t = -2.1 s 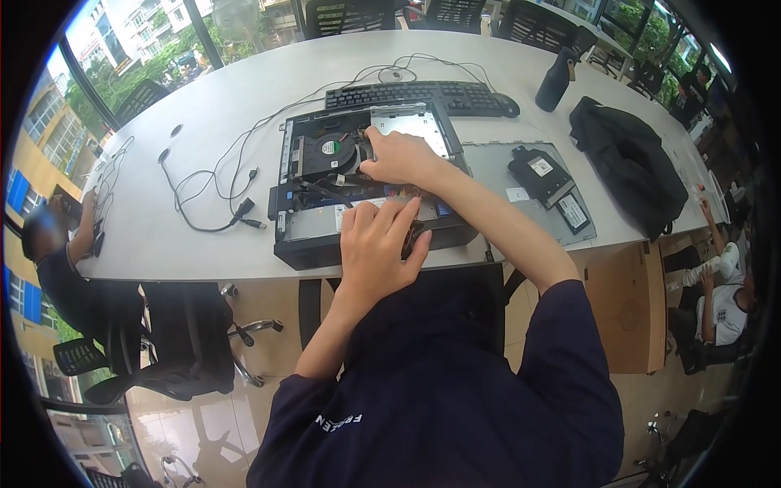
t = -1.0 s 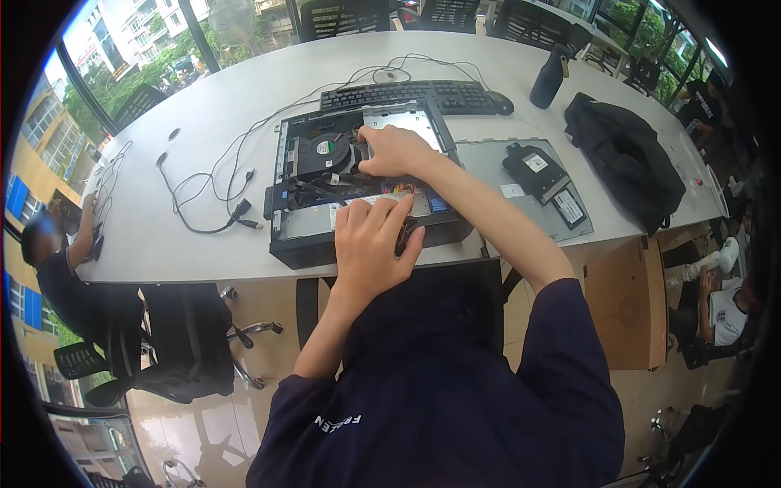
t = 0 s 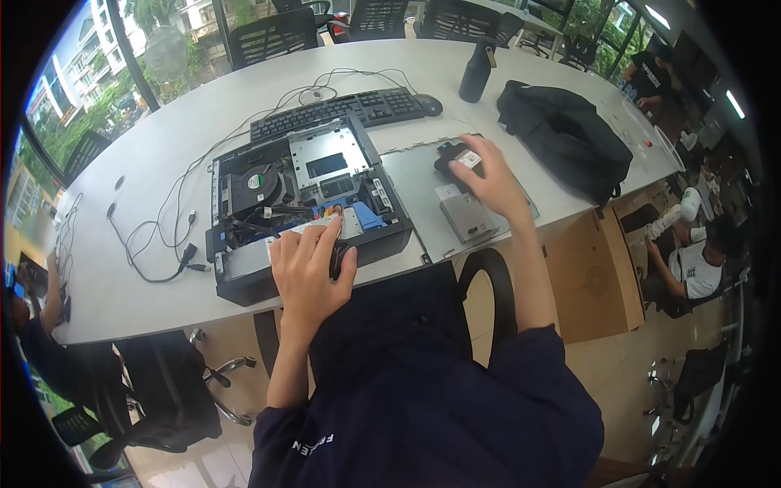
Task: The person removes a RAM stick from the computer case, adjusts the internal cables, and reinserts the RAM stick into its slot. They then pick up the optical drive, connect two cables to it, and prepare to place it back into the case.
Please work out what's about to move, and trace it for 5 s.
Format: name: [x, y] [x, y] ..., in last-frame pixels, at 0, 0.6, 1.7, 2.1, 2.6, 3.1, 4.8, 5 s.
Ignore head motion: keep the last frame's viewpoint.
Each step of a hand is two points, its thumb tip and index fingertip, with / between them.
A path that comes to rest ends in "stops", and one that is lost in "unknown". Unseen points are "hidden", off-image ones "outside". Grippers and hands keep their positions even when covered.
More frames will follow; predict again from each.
black optical drive with white label: [464, 163] [465, 161] [351, 221] [309, 224] [323, 148] [321, 170] [317, 188] [316, 188]
black SATA data cable: [338, 259] [322, 247] hidden hidden [305, 248] [313, 251] [319, 274] [320, 273]
power cable with multicolored wires: [331, 212] [331, 212] hidden hidden [289, 228] [290, 228] hidden hidden
left hand: [349, 252]/[337, 220] [315, 267]/[300, 223] [323, 283]/[322, 263] [291, 266]/[290, 265] [258, 270]/[234, 239] [276, 257]/[262, 241] [287, 266]/[287, 267] [286, 271]/[289, 266]
right hand: [452, 168]/[459, 139] [465, 185]/[490, 147] [387, 276]/[377, 183] [349, 271]/[342, 181] [349, 161]/[348, 133] [354, 164]/[342, 146] [351, 172]/[336, 149] unknown

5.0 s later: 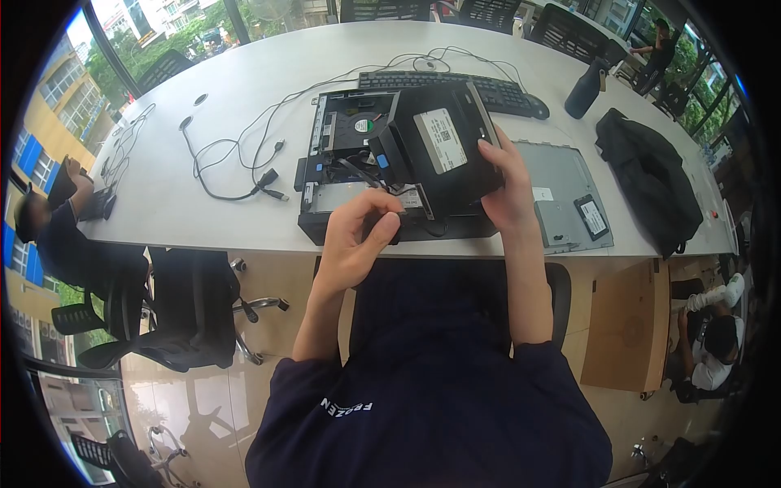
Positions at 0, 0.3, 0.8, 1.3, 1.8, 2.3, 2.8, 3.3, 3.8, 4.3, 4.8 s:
black optical drive with white label: [440, 148] [439, 149] [437, 150] [437, 150] [449, 133] [451, 134] [447, 141] [457, 131] [458, 131] [460, 130] [442, 147]
black SATA data cable: [430, 229] [429, 231] [430, 231] [425, 224] [429, 222] [428, 214] [427, 218] [410, 244] [393, 255] [416, 232] [430, 230]
left hand: [396, 216]/[397, 213] [384, 218]/[388, 216] [399, 213]/[399, 216] [403, 208]/[403, 202] [399, 230]/[389, 206] [405, 235]/[401, 213] [418, 255]/[422, 235] [385, 280]/[394, 261] [387, 257]/[382, 231] [398, 240]/[405, 207] [405, 211]/[408, 221]

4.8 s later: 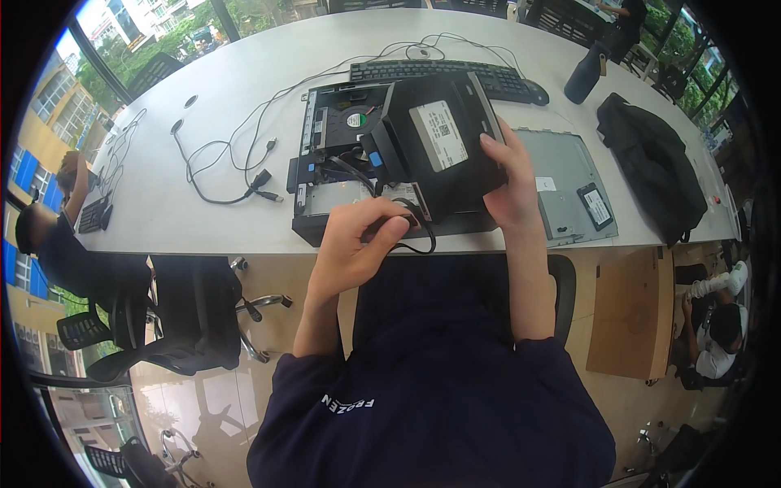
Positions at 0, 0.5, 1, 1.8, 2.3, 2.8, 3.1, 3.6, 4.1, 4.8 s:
black optical drive with white label: [438, 142] [428, 147] [423, 151] [433, 145] [435, 147] [432, 147] [429, 148] [462, 164] [517, 176] [508, 157]
black SATA data cable: [428, 232] [425, 237] [423, 237] [423, 233] [428, 234] [426, 235] [425, 237] [429, 242] [443, 224] [443, 224]
power cable with multicolored wires: hidden hidden hidden hidden hidden hidden hidden hidden [411, 163] [438, 178]
left hand: [402, 213]/[405, 223] [405, 216]/[394, 227] [402, 216]/[391, 227] [390, 219]/[393, 231] [404, 213]/[393, 231] [400, 213]/[390, 230] [401, 214]/[388, 228] [413, 219]/[407, 221] [397, 175]/[408, 169] [439, 196]/[447, 170]
right hand: [489, 136]/[472, 109] [477, 140]/[467, 111] [470, 145]/[466, 113] [483, 137]/[468, 114] [484, 138]/[465, 116] [482, 138]/[466, 112] [478, 139]/[468, 111] [506, 168]/[504, 135] [548, 196]/[551, 175] [545, 173]/[551, 147]

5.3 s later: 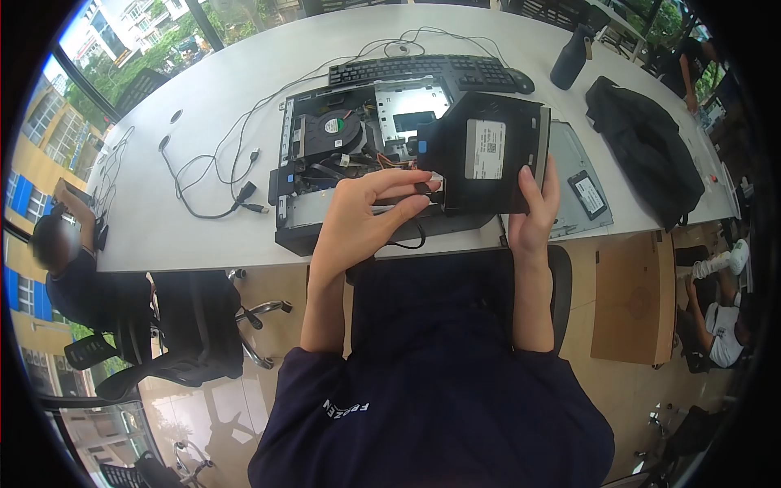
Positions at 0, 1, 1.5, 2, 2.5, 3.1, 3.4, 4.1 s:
black optical drive with white label: [484, 151] [476, 147] [476, 147] [477, 152] [476, 163] [470, 167] stops
left hand: [422, 198]/[424, 174] [420, 177]/[414, 164] [427, 185]/[415, 158] [426, 195]/[410, 157] [425, 204]/[411, 160] [423, 207]/[407, 164] stops

